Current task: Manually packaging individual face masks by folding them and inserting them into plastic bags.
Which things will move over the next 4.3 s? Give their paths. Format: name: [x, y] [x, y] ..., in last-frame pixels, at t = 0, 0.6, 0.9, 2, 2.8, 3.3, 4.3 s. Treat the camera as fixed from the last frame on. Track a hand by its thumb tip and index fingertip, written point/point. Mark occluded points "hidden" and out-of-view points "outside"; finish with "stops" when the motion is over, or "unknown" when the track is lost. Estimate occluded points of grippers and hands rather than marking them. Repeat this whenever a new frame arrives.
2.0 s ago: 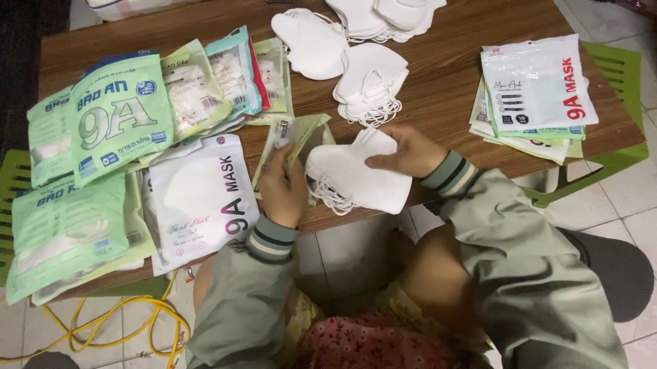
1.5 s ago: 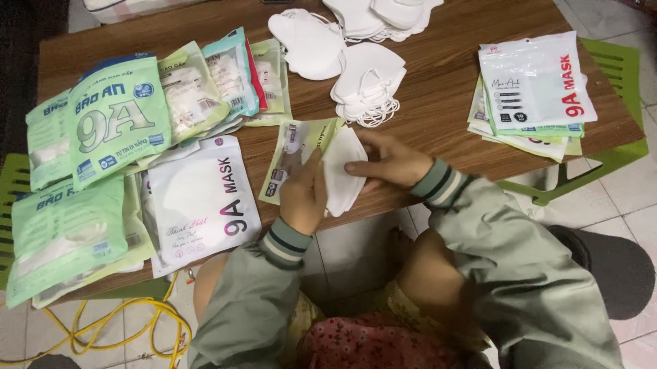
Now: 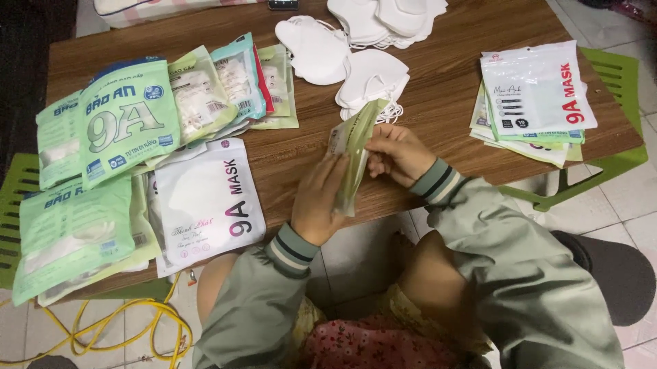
yellow-green mask bag: [352, 156] [325, 175] [292, 188] [173, 211] [175, 186] [176, 162] [170, 157]
small bundle of white masks: hidden [335, 188] [297, 200] [179, 220] [181, 193] [181, 167] [173, 162]
stack of green Bao An mask packs: [80, 236] [80, 236] [80, 236] [79, 233] [70, 206] [67, 179] [59, 175]
white and purple 9A mask pack: [205, 205] [205, 205] [205, 205] [205, 205] [182, 219] [176, 201] [140, 207]
left hand: [361, 199]/[347, 155] [275, 161]/[282, 155] [196, 213]/[199, 208] [63, 242]/[63, 255] [75, 209]/[63, 228] [80, 178]/[70, 209] [98, 193]/[79, 221]
right hand: [366, 138]/[369, 138] [353, 183]/[344, 165] [323, 197]/[319, 168] [234, 243]/[206, 218] [240, 211]/[207, 193] [246, 185]/[213, 168] [296, 157]/[282, 134]

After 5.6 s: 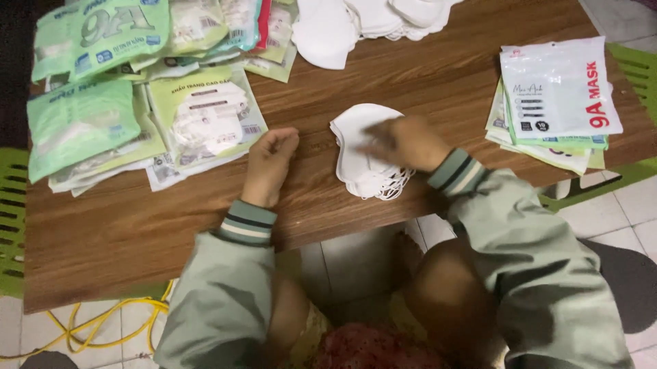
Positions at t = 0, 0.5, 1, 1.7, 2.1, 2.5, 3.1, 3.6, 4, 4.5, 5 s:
white folded face mask: hidden hidden hidden hidden hidden [370, 138] [332, 158] [300, 156] [310, 157] [307, 158] [298, 150]
white folded face mask: hidden hidden hidden hidden hidden hidden hidden hidden hidden [377, 136] [342, 150]
left hand: [296, 137]/[297, 130] [296, 139]/[298, 136] [299, 142]/[301, 139] [304, 145]/[307, 141] [306, 145]/[309, 141] [301, 144]/[303, 142] [306, 138]/[303, 126] [280, 137]/[287, 130] [291, 141]/[296, 139] [287, 141]/[292, 140] [284, 134]/[288, 134]
right hand: [366, 150]/[364, 130] [364, 146]/[380, 101] [366, 145]/[378, 105] [366, 144]/[376, 106] [365, 142]/[376, 105] [369, 144]/[383, 105] [330, 161]/[332, 142] [362, 157]/[357, 139] [367, 128]/[384, 84] [371, 129]/[381, 96] [351, 126]/[352, 117]

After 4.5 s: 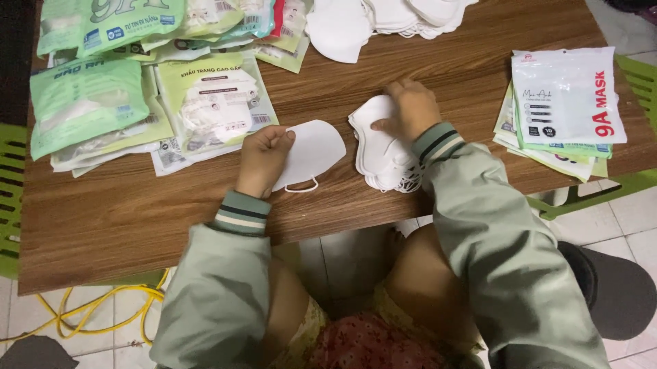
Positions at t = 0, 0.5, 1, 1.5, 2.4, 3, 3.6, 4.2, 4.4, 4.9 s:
white folded face mask: [308, 153] [300, 144] [290, 160] [310, 162] [309, 154] [305, 151] [288, 164] [302, 152] [283, 126] [300, 147]
white folded face mask: [380, 133] [345, 146] [325, 154] [320, 156] [312, 150] [307, 147] [294, 154] [304, 149] [284, 123] [301, 144]
white folded face mask: hidden hidden hidden hidden [381, 133] [367, 134] [326, 154] [308, 142] [285, 118] [303, 138]
left hand: [289, 134]/[294, 133] [286, 127]/[290, 127] [297, 129]/[300, 128] [299, 132]/[304, 131] [294, 131]/[298, 130] [290, 127]/[293, 125] [296, 129]/[300, 127] [283, 123]/[286, 119] [266, 114]/[268, 108] [280, 122]/[285, 116]
right hand: [374, 126]/[386, 92] [355, 122]/[356, 112] [334, 134]/[335, 130] [327, 134]/[328, 131] [374, 130]/[389, 94] [375, 106]/[376, 98] [335, 128]/[334, 125] [355, 137]/[361, 106] [363, 142]/[372, 112] [382, 143]/[364, 122]

